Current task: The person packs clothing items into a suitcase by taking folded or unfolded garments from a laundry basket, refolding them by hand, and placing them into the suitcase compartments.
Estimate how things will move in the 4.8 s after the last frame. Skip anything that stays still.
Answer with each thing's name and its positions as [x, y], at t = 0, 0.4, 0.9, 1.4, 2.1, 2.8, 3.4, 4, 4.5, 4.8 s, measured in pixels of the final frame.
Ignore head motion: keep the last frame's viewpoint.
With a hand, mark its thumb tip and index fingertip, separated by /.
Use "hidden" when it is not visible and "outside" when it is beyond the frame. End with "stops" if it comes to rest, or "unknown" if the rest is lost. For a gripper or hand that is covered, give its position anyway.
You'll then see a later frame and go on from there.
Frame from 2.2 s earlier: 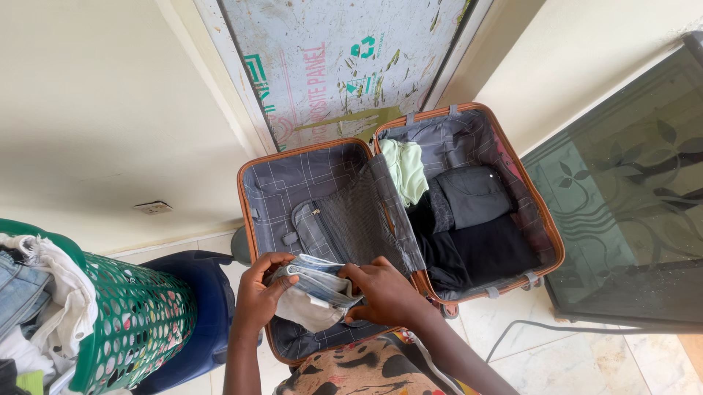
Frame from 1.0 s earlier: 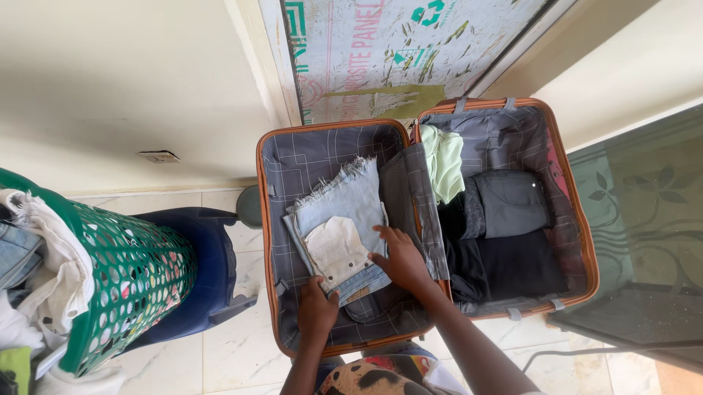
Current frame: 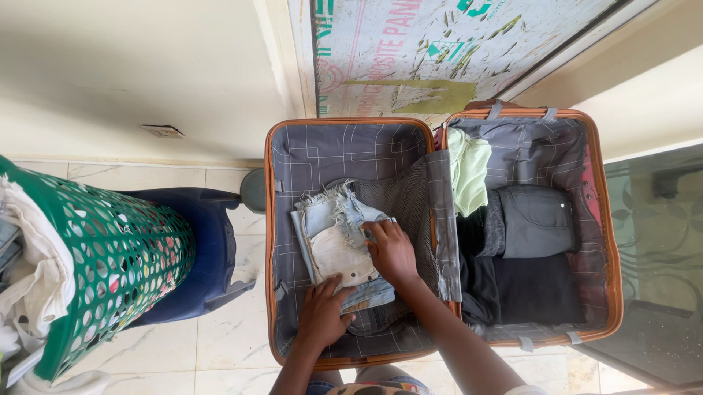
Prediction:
frayed denim shorts with white panel: [345, 248] [352, 250] [349, 261] [359, 280] [351, 270] [358, 258] [459, 270] [498, 265] [492, 249] [488, 252]
left hand: [346, 309]/[350, 278] [323, 236]/[306, 231] [321, 257]/[318, 246] [318, 296]/[326, 287] [329, 285]/[304, 272] [346, 257]/[354, 260] [449, 261]/[442, 247] [505, 269]/[469, 249] [526, 295]/[519, 246] [509, 284]/[497, 238]
right hand: [367, 241]/[366, 224] [367, 235]/[373, 207] [384, 243]/[378, 225] [397, 272]/[378, 264] [378, 298]/[363, 269] [369, 291]/[377, 260] [489, 290]/[489, 265] [522, 289]/[531, 256] [500, 283]/[493, 265] [500, 279]/[501, 267]

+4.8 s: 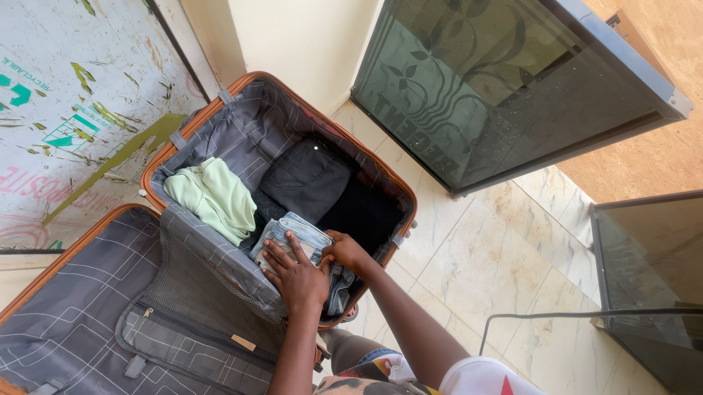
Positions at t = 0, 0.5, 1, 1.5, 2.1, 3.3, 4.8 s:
frayed denim shorts with white panel: [297, 244] [302, 245] [306, 250] [303, 253] [289, 288] stops
left hand: [328, 255]/[286, 233] [298, 255]/[297, 217] [306, 275]/[297, 217] [304, 272]/[293, 223] [240, 358]/[210, 332] unknown
right hand: [323, 254]/[325, 235] [305, 308]/[302, 254] [308, 310]/[302, 264] [312, 310]/[304, 271] [253, 354]/[235, 316] outside unknown

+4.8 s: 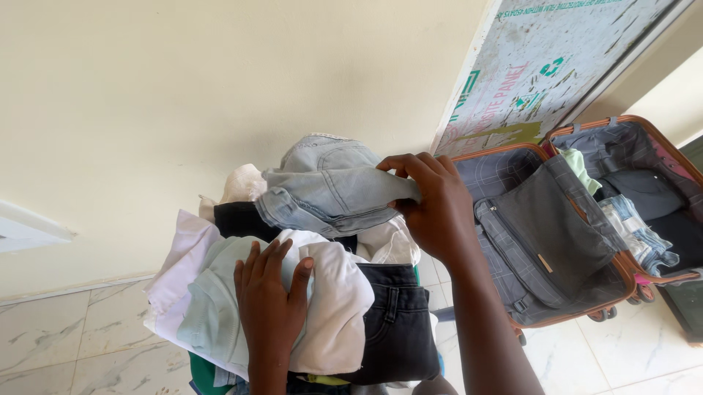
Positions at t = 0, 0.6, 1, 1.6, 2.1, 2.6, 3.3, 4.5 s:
light blue denim shorts: [335, 189] [530, 222] [567, 234] [579, 240] [545, 247] [555, 242] [578, 249] [543, 279]
left hand: [312, 259]/[291, 243] [542, 236]/[508, 214] [574, 248]/[556, 231] [555, 261]/[533, 247] [543, 229]/[532, 226] [583, 264]/[551, 232] [578, 273]/[589, 252] [544, 335]/[540, 313]
right hand: [392, 205]/[386, 170] [555, 247]/[560, 203] [575, 273]/[581, 227] [617, 222]/[609, 215] [590, 261]/[566, 246] [585, 263]/[572, 228] [586, 259]/[582, 221] [604, 317]/[565, 280]

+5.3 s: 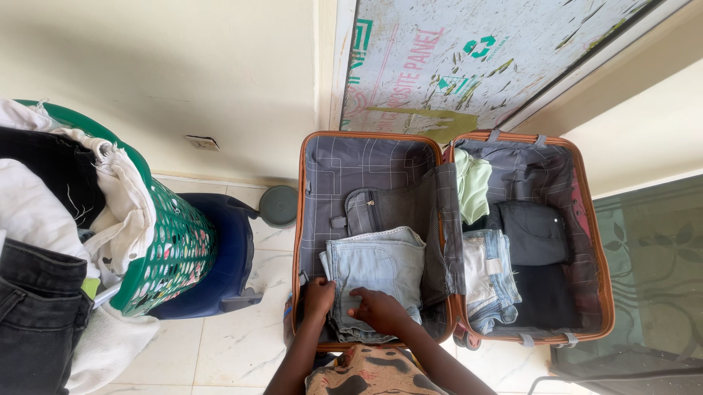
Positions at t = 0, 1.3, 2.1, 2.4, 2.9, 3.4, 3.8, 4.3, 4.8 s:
light blue denim shorts: [373, 278] [368, 266] [370, 280] [369, 281] [364, 283] [366, 278] [370, 266] [373, 250] [379, 263]
left hand: [335, 279]/[334, 282] [338, 292]/[330, 288] [337, 315]/[351, 305] [332, 320]/[353, 312] [334, 321]/[352, 312] [348, 314]/[351, 300] [343, 282]/[335, 269] [337, 246]/[324, 245] [338, 252]/[325, 269]
right hand: [348, 311]/[352, 294] [367, 335]/[363, 291] [397, 257]/[412, 235] [391, 252]/[416, 226] [389, 266]/[394, 245] [407, 286]/[393, 264] [413, 305]/[396, 282] [395, 260]/[408, 251] [386, 276]/[401, 262]

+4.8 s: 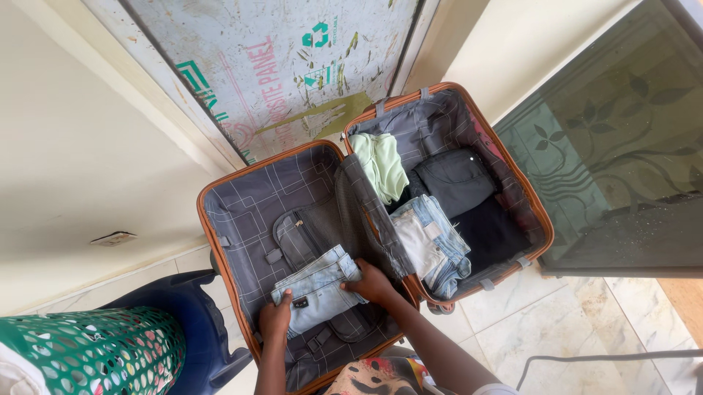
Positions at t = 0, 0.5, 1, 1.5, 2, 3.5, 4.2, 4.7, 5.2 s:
light blue denim shorts: [319, 290] [374, 270] [476, 231] [482, 228] [483, 226] [486, 234] stops
left hand: [289, 287]/[287, 308] [339, 275]/[334, 273] [456, 253]/[450, 240] [463, 245]/[440, 225] [477, 265]/[469, 227] [296, 347]/[284, 320] outside outside outside
right hand: [341, 288]/[353, 264] [409, 256]/[416, 236] [503, 214]/[504, 194] [520, 210]/[515, 201] [480, 218]/[502, 202] [292, 315]/[291, 285] [40, 384]/[17, 347] outside outside

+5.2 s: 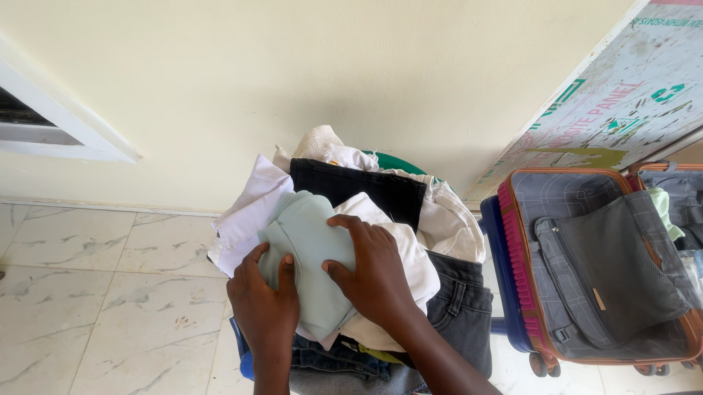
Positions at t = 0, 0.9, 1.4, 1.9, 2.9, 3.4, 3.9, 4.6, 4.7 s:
pale blue top: [309, 258] [448, 261] [619, 320] [651, 241] [633, 288] [650, 293] [658, 288] [640, 288] [635, 294]
left hand: [289, 258]/[266, 251] [571, 290]/[504, 225] outside/[696, 265] [676, 240]/[658, 214] [698, 277]/[683, 266] outside [693, 298]/[670, 264] [630, 269]/[624, 265] [635, 299]/[616, 281]
right hand: [326, 268]/[334, 223] [602, 255]/[529, 226] [658, 269]/[621, 260] outside [700, 283]/[702, 262] outside outside outside outside

